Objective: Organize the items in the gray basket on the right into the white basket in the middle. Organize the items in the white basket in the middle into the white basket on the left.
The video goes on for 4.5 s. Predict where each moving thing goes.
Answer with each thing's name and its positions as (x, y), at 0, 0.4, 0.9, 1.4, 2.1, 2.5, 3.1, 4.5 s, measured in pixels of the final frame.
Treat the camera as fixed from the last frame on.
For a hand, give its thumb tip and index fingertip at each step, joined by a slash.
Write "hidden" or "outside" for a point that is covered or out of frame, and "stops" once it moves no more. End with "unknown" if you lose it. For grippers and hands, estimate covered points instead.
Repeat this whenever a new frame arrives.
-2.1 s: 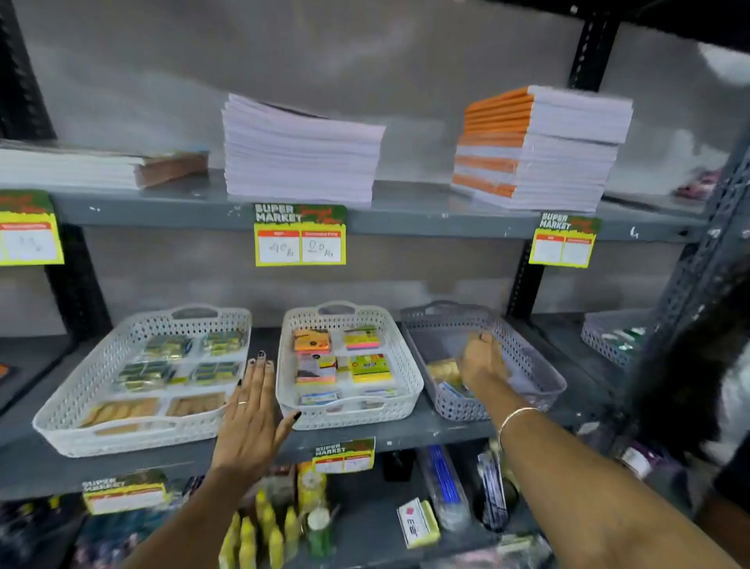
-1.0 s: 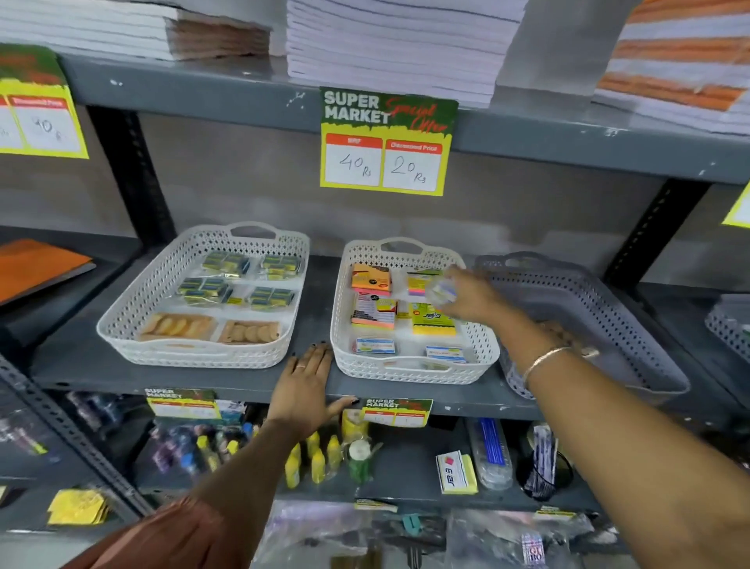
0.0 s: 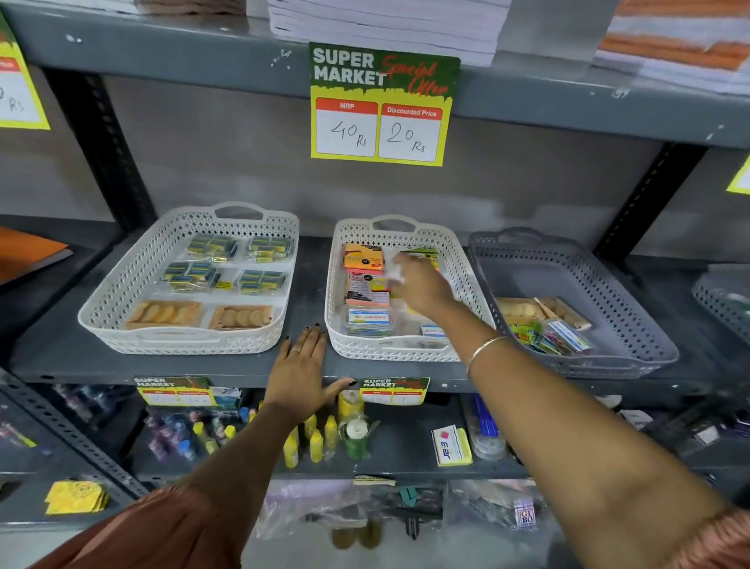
clear box of colored pins with blue-white label: (567, 337) (525, 331) (473, 323) (430, 317) (442, 325) stops
wrapped pack of small green boxes: (547, 345) (547, 345) (547, 345) (547, 345) hidden hidden hidden (241, 279)
left hand: (356, 373)/(321, 331) (356, 372)/(320, 333) (354, 370)/(320, 335) (354, 371)/(320, 335) (356, 370)/(320, 334) (356, 372)/(321, 331) (354, 374)/(322, 332) (159, 326)/(139, 303)
right hand: (401, 278)/(407, 259) (539, 322)/(571, 312) (534, 301)/(547, 294) (432, 329)/(427, 308) (510, 299)/(515, 291) unknown

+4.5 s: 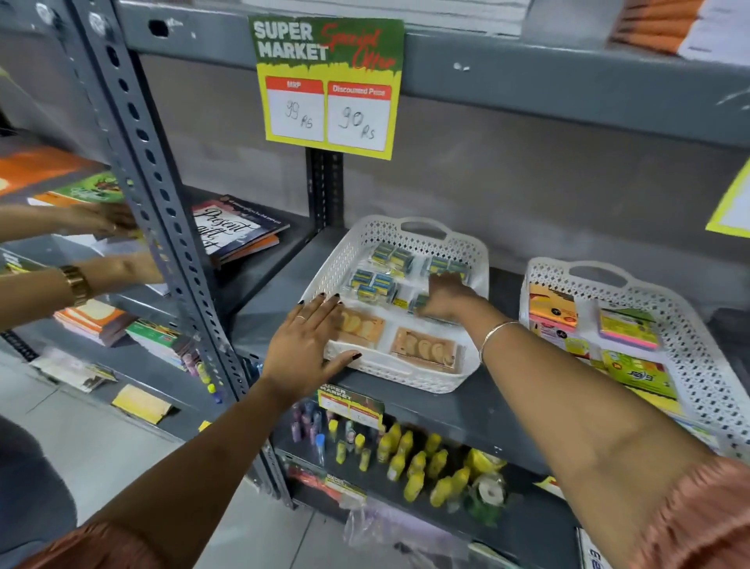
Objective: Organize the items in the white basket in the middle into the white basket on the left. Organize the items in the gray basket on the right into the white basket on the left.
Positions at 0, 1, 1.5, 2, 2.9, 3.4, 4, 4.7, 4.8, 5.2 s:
green pack of sticky notes: outside outside outside outside (662, 355) (633, 377) (640, 379) stops
light wooden box with round slices: outside outside outside outside outside outside outside outside (703, 309) (400, 281)
left hand: (360, 344)/(337, 310) (555, 464)/(509, 379) (541, 462)/(508, 384) (545, 462)/(509, 384) (546, 449)/(489, 403) (546, 450)/(490, 398) (547, 456)/(497, 389) (511, 461)/(498, 388) (479, 429)/(465, 359) (345, 348)/(307, 317)
right hand: (416, 313)/(432, 280) outside outside outside (638, 380)/(660, 343) (624, 398)/(638, 350) outside outside (693, 305)/(702, 301) (388, 296)/(399, 283)

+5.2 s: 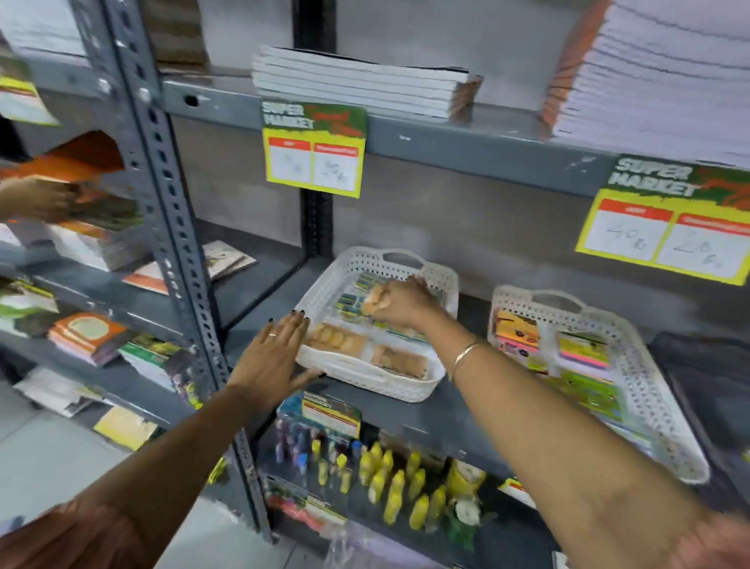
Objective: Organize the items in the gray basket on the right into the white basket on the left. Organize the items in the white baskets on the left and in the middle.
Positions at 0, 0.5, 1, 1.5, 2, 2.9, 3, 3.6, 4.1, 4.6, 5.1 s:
light wooden box with round slices: (376, 300) (323, 329) (334, 333) (334, 333) (334, 333) (334, 333) (334, 333) (334, 333) (334, 333) (347, 339) (338, 336)
brown wooden box with round slices: outside outside outside outside outside (680, 346) (621, 304) (391, 351) (386, 352) (385, 350) (400, 355)
left hand: (326, 357)/(294, 332) (326, 364)/(297, 328) (397, 377)/(371, 319) (501, 448)/(468, 389) (496, 452)/(462, 402) (466, 466)/(445, 410) (427, 466)/(406, 420) (304, 390)/(282, 334) (298, 376)/(278, 328) (339, 357)/(346, 324) (364, 311)/(360, 275)
right hand: (366, 312)/(377, 303) (321, 344)/(331, 316) (442, 300)/(459, 273) (720, 415)/(737, 396) outside (675, 350)/(694, 346) (617, 315)/(645, 314) (387, 360)/(408, 341) (377, 363)/(392, 335) (380, 365)/(388, 336) (398, 320)/(414, 301)

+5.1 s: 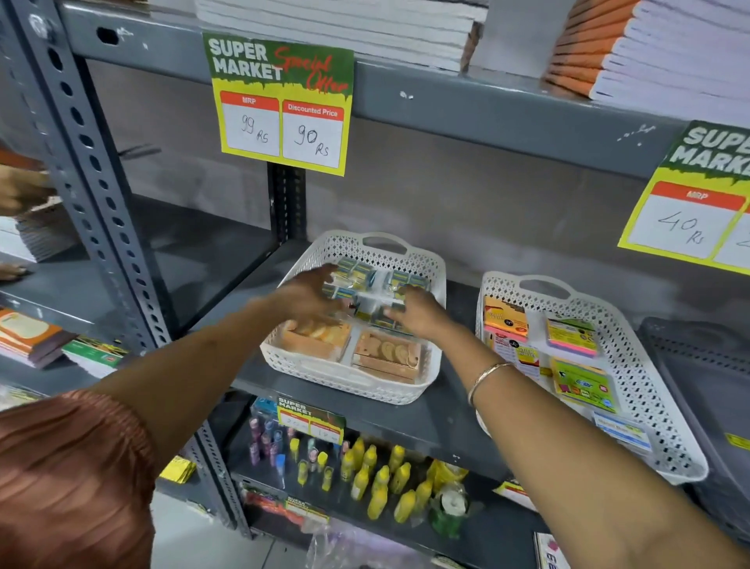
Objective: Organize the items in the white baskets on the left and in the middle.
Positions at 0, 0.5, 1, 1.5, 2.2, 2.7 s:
left hand: (346, 304)/(339, 263) (328, 313)/(342, 282) (387, 290)/(386, 253) (519, 425)/(513, 390) (561, 428)/(547, 379) (606, 451)/(604, 409)
right hand: (384, 313)/(400, 291) (391, 334)/(398, 300) (451, 293)/(456, 274) (518, 381)/(516, 341) (555, 373)/(565, 328) (583, 403)/(573, 359)

